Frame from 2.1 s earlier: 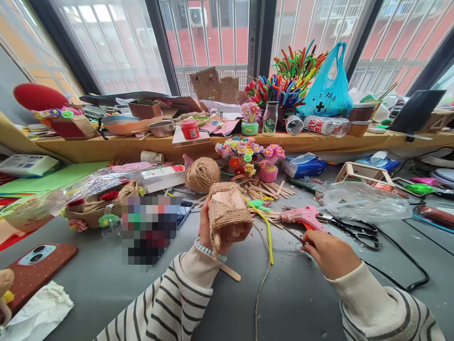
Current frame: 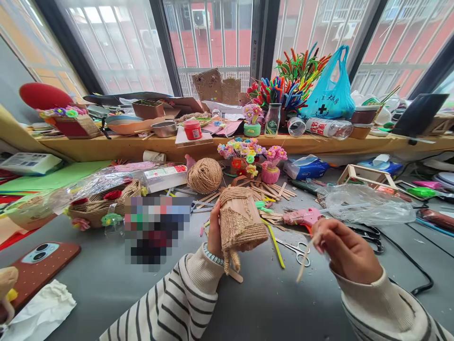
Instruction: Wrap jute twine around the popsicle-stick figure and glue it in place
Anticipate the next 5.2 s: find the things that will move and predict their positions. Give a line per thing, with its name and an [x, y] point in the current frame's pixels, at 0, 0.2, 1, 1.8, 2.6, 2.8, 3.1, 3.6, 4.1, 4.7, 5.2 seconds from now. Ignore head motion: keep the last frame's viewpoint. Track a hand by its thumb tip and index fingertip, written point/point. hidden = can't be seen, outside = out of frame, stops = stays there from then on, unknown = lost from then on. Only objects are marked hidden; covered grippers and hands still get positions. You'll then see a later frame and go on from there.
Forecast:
twine-wrapped popsicle-stick figure: [240, 222] [244, 226] [262, 245] [262, 245] [262, 247] [261, 249] [261, 250] [261, 252] [262, 254] [265, 257] [267, 261]
piece of jute twine: [306, 254] [333, 194] [284, 221] [281, 222] [281, 224] [281, 224] [282, 224] [281, 239] [280, 241] stops
right hand: [323, 232]/[318, 239] [339, 215]/[329, 219] [313, 235]/[311, 242] [307, 243]/[310, 251] [305, 239]/[305, 245] [305, 239]/[304, 246] [305, 239]/[304, 247] [300, 243]/[299, 248] [301, 243]/[299, 249] [301, 240]/[298, 249] [298, 242]/[298, 252]

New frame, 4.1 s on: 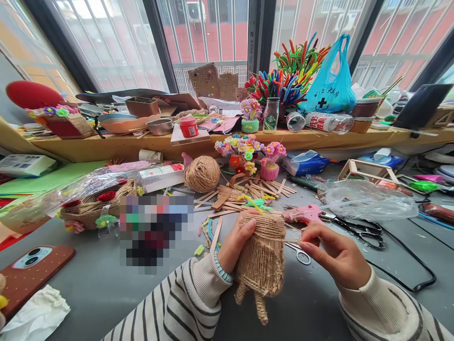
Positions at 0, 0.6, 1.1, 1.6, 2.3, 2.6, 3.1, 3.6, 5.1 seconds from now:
twine-wrapped popsicle-stick figure: [261, 254] [264, 257] [266, 261] [265, 255] [265, 253] [267, 256] [269, 260] stops
piece of jute twine: [279, 241] [281, 241] [281, 244] [279, 241] [277, 247] [277, 250] [276, 251] stops
left hand: [255, 218]/[259, 215] [255, 218]/[262, 217] [256, 222]/[264, 218] [258, 223]/[261, 216] [262, 226]/[259, 214] [267, 232]/[261, 216] [263, 236]/[265, 218] [261, 243]/[267, 216] [267, 247]/[266, 219]
right hand: [301, 242]/[299, 248] [301, 240]/[298, 248] [298, 242]/[299, 251] [297, 241]/[296, 245] [294, 256]/[293, 250] [292, 252]/[292, 255] [290, 254]/[293, 259] [292, 253]/[295, 260] [288, 254]/[299, 267]

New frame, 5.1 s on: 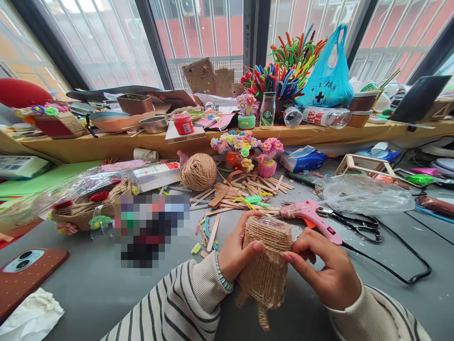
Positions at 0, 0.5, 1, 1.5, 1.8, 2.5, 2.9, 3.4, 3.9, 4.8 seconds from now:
piece of jute twine: [273, 251] [275, 251] [274, 249] [275, 250] [273, 250] [273, 249] [274, 249] [273, 243] stops
left hand: [263, 245]/[263, 217] [270, 247]/[264, 216] [268, 240]/[264, 216] [270, 242]/[264, 216] [266, 243]/[264, 216] [266, 239]/[264, 216] [268, 242]/[265, 216] [258, 230]/[261, 213] [246, 221]/[264, 209] [246, 225]/[265, 207]
right hand: [285, 251]/[296, 264] [285, 252]/[296, 265] [285, 251]/[295, 263] [285, 252]/[294, 265] [284, 253]/[293, 267] [284, 252]/[294, 267] [284, 251]/[294, 265] [293, 248]/[292, 261] [300, 243]/[294, 253] [299, 242]/[293, 251]

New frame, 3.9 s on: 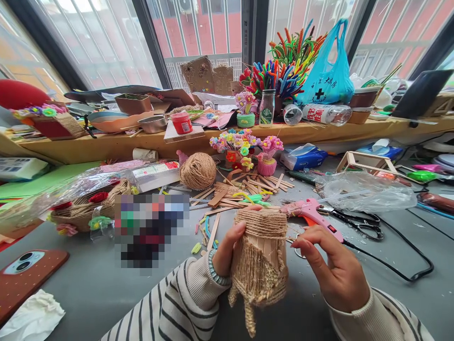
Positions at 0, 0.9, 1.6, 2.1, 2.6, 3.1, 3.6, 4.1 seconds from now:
twine-wrapped popsicle-stick figure: [260, 256] [262, 259] [260, 245] [230, 216] [235, 218] [244, 223] [263, 235] [265, 238]
piece of jute twine: [270, 238] [271, 241] [286, 232] [264, 273] stops
pink hot glue gun: [306, 208] [306, 208] [306, 208] [306, 208] [306, 209] [310, 196] [321, 194] [320, 203]
left hand: [245, 221]/[264, 208] [246, 224]/[265, 206] [253, 216]/[255, 205] [210, 194]/[238, 190] [217, 195]/[238, 191] [225, 196]/[248, 197] [259, 221]/[259, 209] [265, 227]/[255, 209]
right hand: [301, 242]/[294, 252] [299, 241]/[294, 250] [315, 228]/[309, 234] [279, 239]/[279, 241] [310, 215]/[314, 213] [316, 206]/[317, 203] [314, 211]/[329, 199] [310, 217]/[329, 205]

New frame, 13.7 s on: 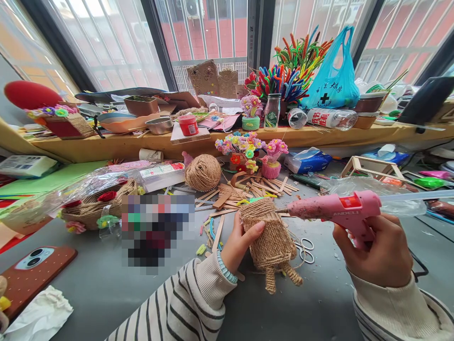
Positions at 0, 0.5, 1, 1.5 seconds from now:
right hand: [335, 223]/[358, 241] [335, 222]/[355, 238] [333, 221]/[350, 233] [335, 220]/[346, 216]

